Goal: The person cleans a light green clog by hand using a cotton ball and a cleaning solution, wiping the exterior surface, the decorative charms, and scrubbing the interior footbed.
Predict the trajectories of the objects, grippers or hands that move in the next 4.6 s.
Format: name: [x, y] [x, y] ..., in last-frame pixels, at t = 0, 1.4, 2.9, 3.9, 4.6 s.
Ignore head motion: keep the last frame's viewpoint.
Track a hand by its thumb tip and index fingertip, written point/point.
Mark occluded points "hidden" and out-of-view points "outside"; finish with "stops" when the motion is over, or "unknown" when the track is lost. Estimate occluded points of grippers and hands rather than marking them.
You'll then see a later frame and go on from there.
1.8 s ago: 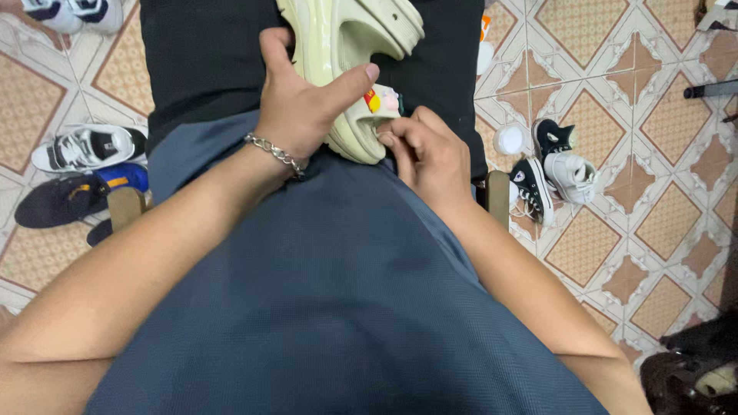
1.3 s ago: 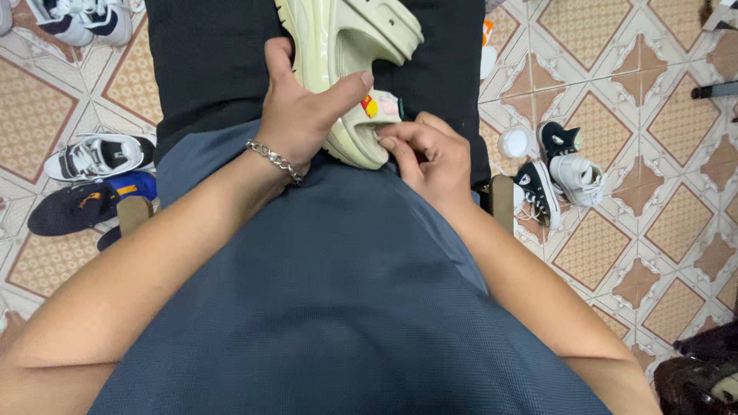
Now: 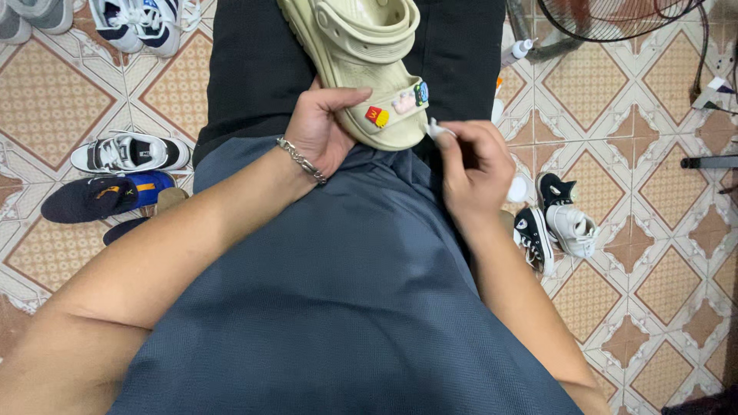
light green clog with fries, pink and blue charms: [363, 58] [371, 68] [375, 76] [388, 73] [368, 122]
small white cotton ball: [435, 129] [413, 142] [401, 149] [491, 117] [478, 120]
left hand: [364, 89]/[365, 56] [378, 92]/[359, 59] [378, 93]/[353, 53] [356, 130]/[382, 62] [349, 108]/[392, 80]
right hand: [444, 133]/[448, 128] [413, 141]/[417, 143] [408, 150]/[407, 153] [500, 121]/[499, 118] [478, 126]/[488, 115]

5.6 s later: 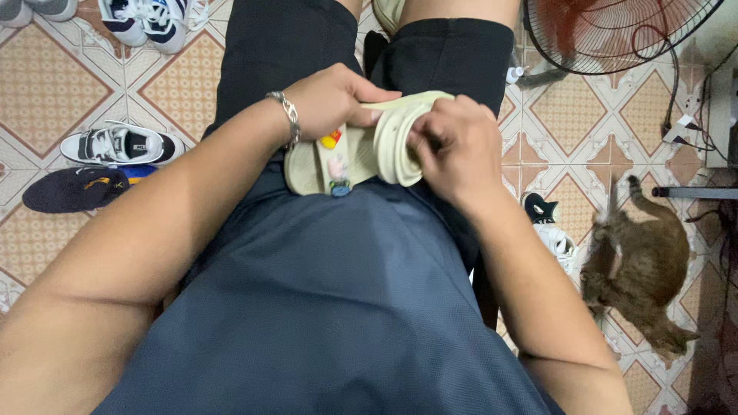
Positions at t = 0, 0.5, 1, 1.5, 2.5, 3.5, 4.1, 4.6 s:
light green clog with fries, pink and blue charms: [369, 144] [393, 141] [396, 142] [401, 141] [367, 143] [328, 93] stops
small white cotton ball: [451, 145] [439, 150] hidden hidden [537, 114] [412, 116] [401, 108] [401, 108]
left hand: [377, 117]/[399, 102] [396, 137]/[402, 102] [389, 135]/[397, 100] [400, 137]/[405, 96] [368, 120]/[394, 101] [336, 9]/outside [316, 22]/[299, 11] [298, 32]/[284, 19]
right hand: [409, 138]/[421, 135] [447, 148]/[455, 150] [427, 164]/[433, 163] [436, 160]/[441, 158] [543, 106]/[546, 114] [414, 103]/[416, 106] [408, 112]/[408, 116] [411, 110]/[411, 98]

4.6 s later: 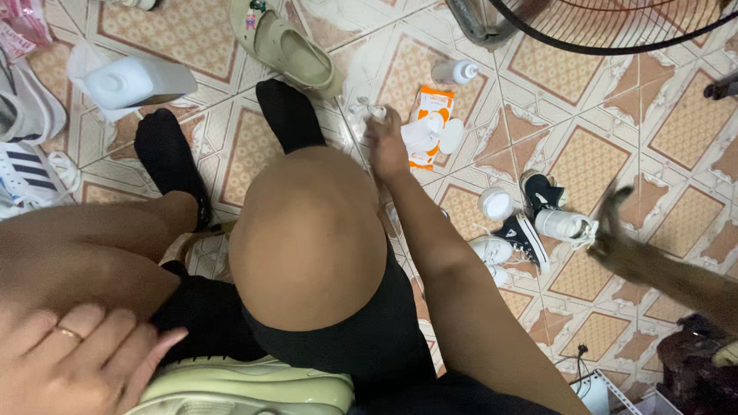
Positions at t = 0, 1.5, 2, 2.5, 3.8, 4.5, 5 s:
small white cotton ball: hidden [421, 154] [457, 144] hidden outside outside outside
translucent plastic bottle of cleaning solution: [138, 83] [138, 83] [138, 83] [148, 105] outside outside [17, 103]
left hand: [164, 342]/[137, 333] [146, 331]/[124, 335] [111, 174]/[58, 139] [153, 143]/[83, 112] outside outside [68, 114]/outside
right hand: [373, 138]/[367, 120] [420, 155]/[425, 149] [457, 165]/[460, 148] [184, 282]/[162, 238] outside outside outside

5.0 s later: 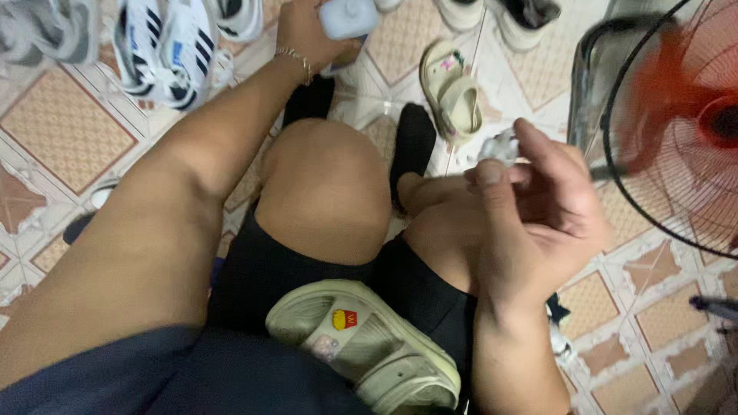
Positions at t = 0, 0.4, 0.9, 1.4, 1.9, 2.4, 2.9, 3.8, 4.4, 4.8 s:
light green clog with fries, pink and blue charms: [367, 348] [367, 348] [367, 348] [409, 316] [397, 306] [405, 306] [402, 301] [401, 303] [405, 302] [398, 312]
small white cotton ball: [499, 149] [492, 131] [517, 177] [491, 392] outside outside outside outside outside outside
translucent plastic bottle of cleaning solution: [349, 20] [348, 42] [345, 148] hidden hidden hidden hidden hidden hidden hidden
left hand: [358, 45]/[340, 5] [358, 64]/[341, 33] [289, 232]/[273, 229] outside/[333, 413] outside [339, 401]/[349, 399] [328, 385]/[349, 385] [323, 390]/[352, 382] [324, 404]/[345, 404] outside
right hand: [487, 166]/[518, 141] [487, 147]/[512, 120] [513, 191]/[541, 163] [470, 392]/[505, 389] outside outside outside outside outside outside

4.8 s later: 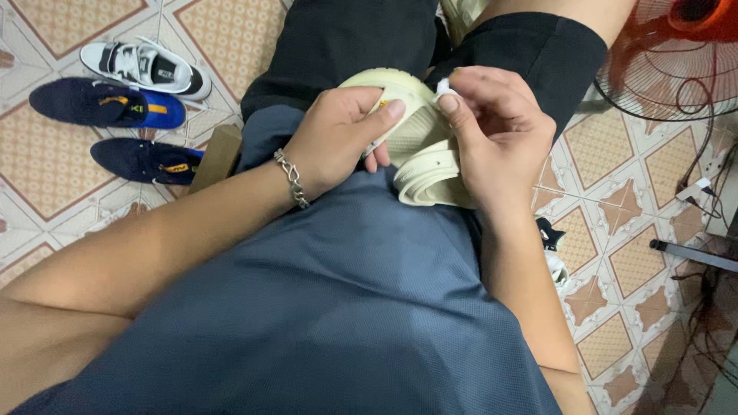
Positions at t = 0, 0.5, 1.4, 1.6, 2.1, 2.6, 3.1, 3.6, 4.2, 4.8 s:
light green clog with fries, pink and blue charms: [413, 138] [402, 140] [410, 153] [415, 159] [416, 165] [430, 169] [414, 141] [447, 123] [435, 117] [431, 115]
small white cotton ball: [444, 88] [408, 97] [407, 121] [431, 144] [406, 129] [431, 113] [502, 137] [533, 152] [525, 132] [495, 107]
left hand: [401, 104]/[405, 131] [398, 129]/[404, 135] [414, 156]/[397, 158] [412, 160]/[394, 162] [426, 180]/[409, 175] [428, 187]/[415, 177] [396, 137]/[378, 150] [417, 104]/[400, 92] [450, 119]/[459, 71] [452, 91]/[467, 79]
right hand: [446, 98]/[454, 86] [416, 95]/[418, 98] [424, 125]/[430, 121] [428, 131]/[434, 127] [429, 129]/[432, 123] [440, 114]/[445, 116] [508, 132]/[510, 137] [537, 156]/[536, 156] [525, 138]/[528, 134] [488, 109]/[493, 110]

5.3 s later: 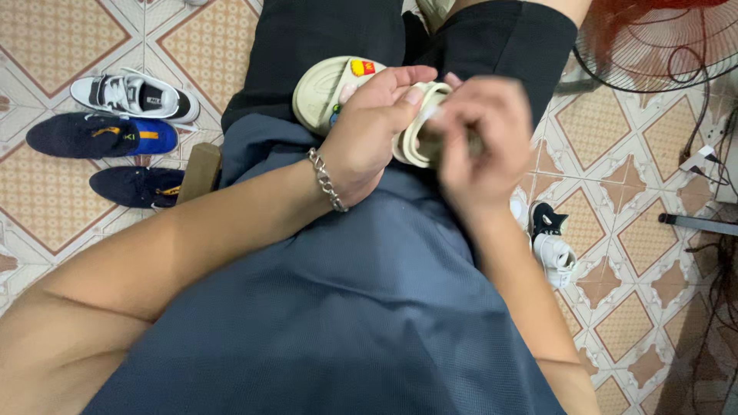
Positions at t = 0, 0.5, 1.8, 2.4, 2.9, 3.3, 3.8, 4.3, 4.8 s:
light green clog with fries, pink and blue charms: [398, 115] [385, 111] [393, 109] [406, 120] [407, 122] [397, 118] [408, 126] [426, 124] [429, 124]
small white cotton ball: [431, 112] [401, 140] [400, 141] [567, 161] [528, 144] [455, 128] [507, 155] [484, 140] [472, 132]
left hand: [417, 88]/[435, 76] [413, 86]/[430, 75] [411, 81]/[430, 71] [401, 142]/[410, 83] [370, 156]/[392, 52] [367, 154]/[383, 55] [373, 161]/[388, 72] [393, 159]/[421, 78] [397, 157]/[414, 50]
right hand: [438, 109]/[444, 109] [418, 122]/[427, 118] [412, 142]/[422, 138] [569, 163]/[566, 163] [534, 146]/[533, 145] [465, 134]/[468, 127] [509, 157]/[516, 155] [490, 147]/[499, 140] [472, 142]/[483, 132]

